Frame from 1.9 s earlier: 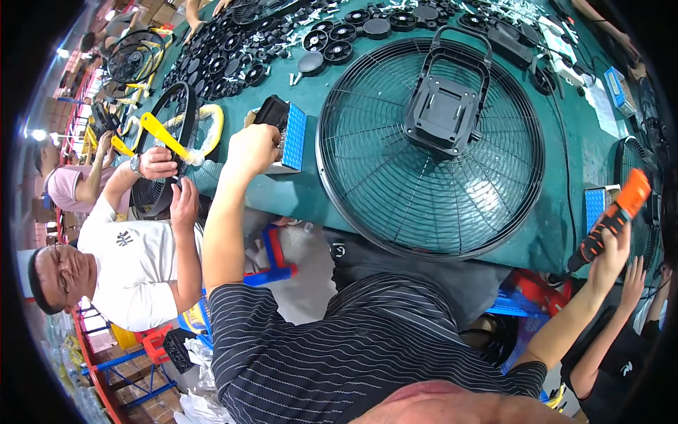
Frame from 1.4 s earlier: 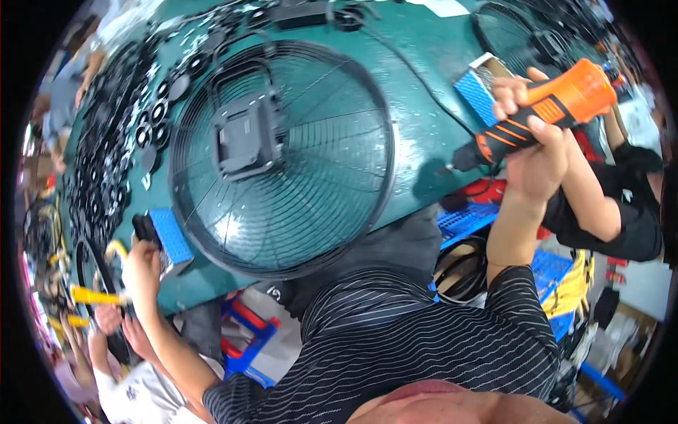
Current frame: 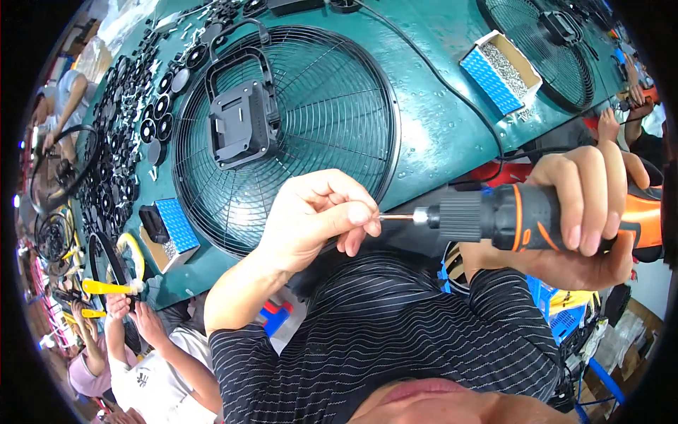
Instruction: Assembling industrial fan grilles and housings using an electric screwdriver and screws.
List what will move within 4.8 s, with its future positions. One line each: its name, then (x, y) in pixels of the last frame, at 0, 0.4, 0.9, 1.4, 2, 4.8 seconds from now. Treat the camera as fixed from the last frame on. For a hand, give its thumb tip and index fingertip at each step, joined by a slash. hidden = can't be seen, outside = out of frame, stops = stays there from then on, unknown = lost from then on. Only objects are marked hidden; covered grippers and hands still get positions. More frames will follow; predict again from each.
orange and black electric screwdriver: (556, 218) (545, 202) (555, 204) (588, 196) (552, 87) hidden
round black fan grille with base bracket: (284, 143) (284, 143) (284, 143) (284, 143) (284, 143) (276, 178)
small silver screw: (376, 217) (373, 203) (388, 193) (428, 176) (425, 92) hidden
left hand: (362, 213)/(367, 206) (365, 191)/(369, 206) (385, 168)/(382, 208) (424, 175)/(426, 190) (420, 87)/(419, 81) (328, 155)/(337, 146)
right hand: (623, 269)/(639, 177) (612, 255)/(623, 166) (610, 247)/(621, 167) (620, 217)/(625, 157) (601, 97)/(587, 50) unknown

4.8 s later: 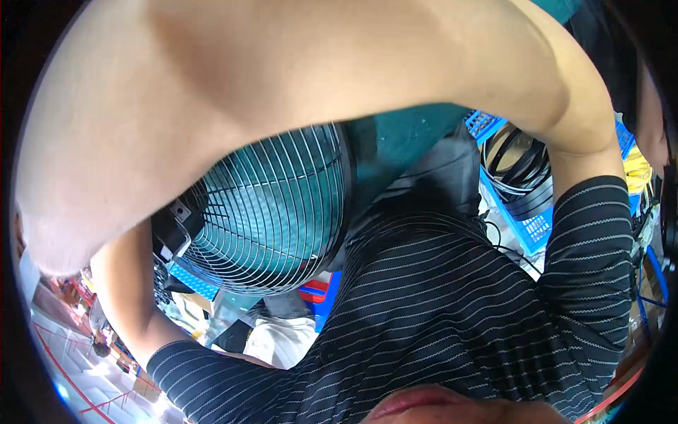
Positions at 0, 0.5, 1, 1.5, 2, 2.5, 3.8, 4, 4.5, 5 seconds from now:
orange and black electric screwdriver: hidden hidden (63, 217) (86, 45) hidden (425, 14) (456, 29) (469, 22) (451, 30) (464, 17)
round black fan grille with base bracket: (244, 191) (250, 191) (247, 184) (230, 163) (215, 178) (211, 163) (223, 155) stops
left hand: (278, 138)/(284, 117) (306, 160)/(309, 139) (327, 169)/(329, 148) (321, 143)/(323, 118) (255, 41)/outside (322, 241)/(247, 246) (204, 288)/(199, 285) (209, 280)/(208, 280) (214, 279)/(212, 275) (197, 279)/(193, 277)

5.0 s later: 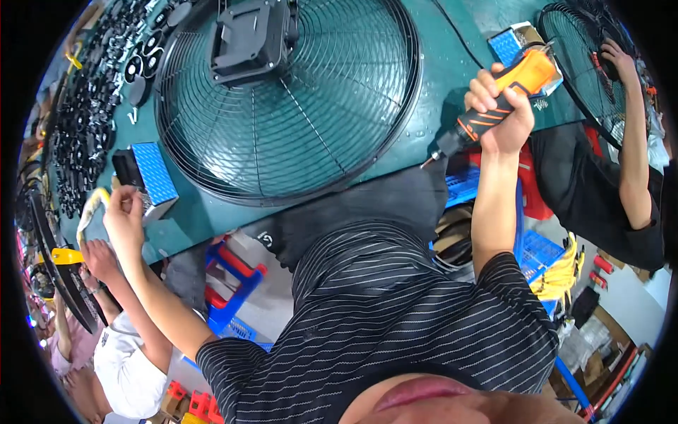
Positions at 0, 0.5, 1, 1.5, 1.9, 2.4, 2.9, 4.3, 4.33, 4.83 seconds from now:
orange and black electric screwdriver: (498, 104) (524, 206) (520, 236) (537, 244) (525, 243) (495, 259) (473, 194) (455, 217) (452, 215) (456, 221)
round black fan grille with base bracket: (286, 79) (286, 79) (286, 79) (286, 79) (286, 79) (286, 79) (286, 79) (293, 129) (293, 129) (287, 128)
small silver screw: hidden hidden (379, 228) (391, 221) (401, 216) (399, 193) (368, 162) hidden hidden hidden
left hand: (135, 196)/(133, 191) (331, 258)/(326, 245) (370, 227)/(375, 227) (381, 222)/(380, 225) (388, 207)/(396, 213) (386, 192)/(400, 198) (368, 198)/(390, 168) (325, 207)/(275, 156) (325, 207)/(275, 157) (322, 216)/(278, 164)
right hand: (513, 93)/(497, 67) (579, 244)/(589, 162) (563, 292)/(588, 205) (541, 293)/(581, 228) (551, 294)/(588, 235) (504, 321)/(556, 268) (498, 250)/(526, 159) (463, 266)/(548, 198) (459, 267)/(538, 198) (447, 279)/(508, 245)

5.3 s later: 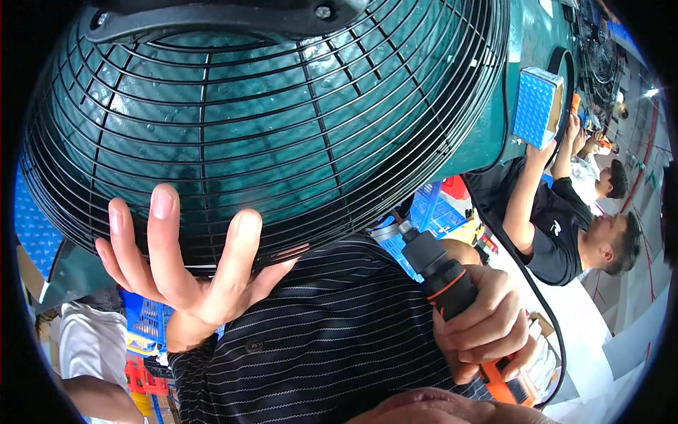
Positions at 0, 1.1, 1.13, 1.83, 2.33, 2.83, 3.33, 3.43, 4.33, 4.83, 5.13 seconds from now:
orange and black electric screwdriver: (471, 318) (545, 255) (549, 239) (484, 140) (486, 139) (486, 126) (483, 136) (487, 137) (465, 349) (468, 345) (475, 333)
round black fan grille with base bracket: (261, 111) (255, 101) (256, 100) (297, 38) stops
small silver screw: hidden hidden hidden hidden hidden hidden hidden hidden (318, 265) (333, 254) (338, 248)
left hand: (289, 258)/(241, 202) (244, 241)/(182, 188) (224, 239)/(162, 182) (308, 234)/(304, 179) (115, 242)/(65, 240) (43, 195)/(39, 191) (34, 214)/(32, 206) unknown
right hand: (465, 374)/(508, 373) (569, 298)/(604, 278) (577, 272)/(608, 239) (521, 136)/(514, 109) (515, 133)/(507, 102) (505, 122)/(498, 89) (506, 133)/(503, 104) (514, 140)/(511, 104) (483, 381)/(530, 362) (476, 378)/(526, 359) (483, 371)/(533, 349)

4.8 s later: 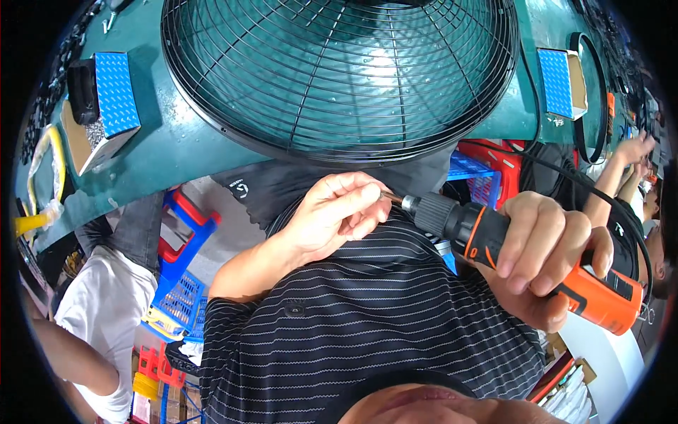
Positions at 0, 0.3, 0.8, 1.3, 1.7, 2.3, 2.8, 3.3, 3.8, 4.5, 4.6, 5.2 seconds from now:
orange and black electric screwdriver: (530, 258) (535, 252) (555, 270) (549, 292) (529, 267) (515, 263) (505, 237) (509, 252) (579, 251) (511, 126) (501, 119) (491, 40)
round black fan grille with base bracket: (341, 53) (341, 53) (341, 53) (341, 53) (341, 53) (341, 53) (336, 59) (342, 61) (343, 12) (325, 6) (341, 2) outside
small silver screw: (381, 193) (387, 189) (379, 168) (391, 167) (401, 166) (391, 159) (360, 147) (366, 152) hidden hidden hidden hidden
left hand: (367, 185)/(388, 192) (373, 180)/(392, 187) (366, 165)/(383, 177) (381, 173)/(392, 183) (389, 171)/(412, 173) (387, 169)/(408, 180) (368, 180)/(369, 162) (368, 184)/(365, 154) (355, 192)/(340, 177) (203, 80)/(206, 56) (199, 74)/(205, 54) (285, 126)/(240, 58)
right hand: (545, 322)/(604, 258) (552, 316)/(609, 261) (505, 276)/(560, 249) (507, 311)/(562, 284) (514, 319)/(582, 294) (493, 333)/(577, 285) (479, 300)/(590, 195) (471, 294)/(576, 235) (544, 304)/(578, 286) (494, 117)/(490, 109) (480, 112)/(479, 104) (482, 15)/(472, 21)

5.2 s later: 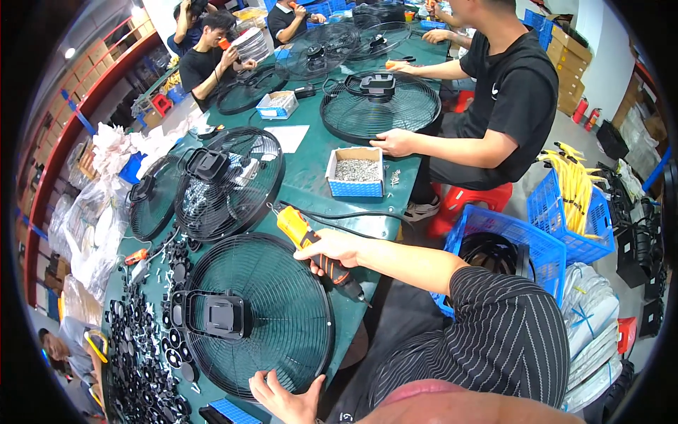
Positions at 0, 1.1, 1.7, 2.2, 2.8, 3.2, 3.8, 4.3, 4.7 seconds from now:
orange and black electric screwdriver: (317, 249) (347, 248) (355, 236) (352, 238) (366, 229) (364, 255) (358, 305) (355, 312) (358, 312)
small silver screw: hidden hidden hidden hidden hidden hidden (345, 369) (350, 381) (366, 370)
left hand: (322, 379)/(272, 375) (305, 372)/(278, 369) outside outside outside (316, 399)/(312, 397) (348, 377)/(344, 371) (350, 382)/(349, 378) (366, 377)/(364, 369)
right hand: (297, 257)/(304, 256) (326, 246)/(322, 250) (345, 224)/(335, 233) (342, 223)/(331, 231) (355, 215)/(339, 219) (360, 235)/(333, 222) (363, 287)/(338, 267) (363, 330)/(335, 305) (372, 303)/(339, 279)

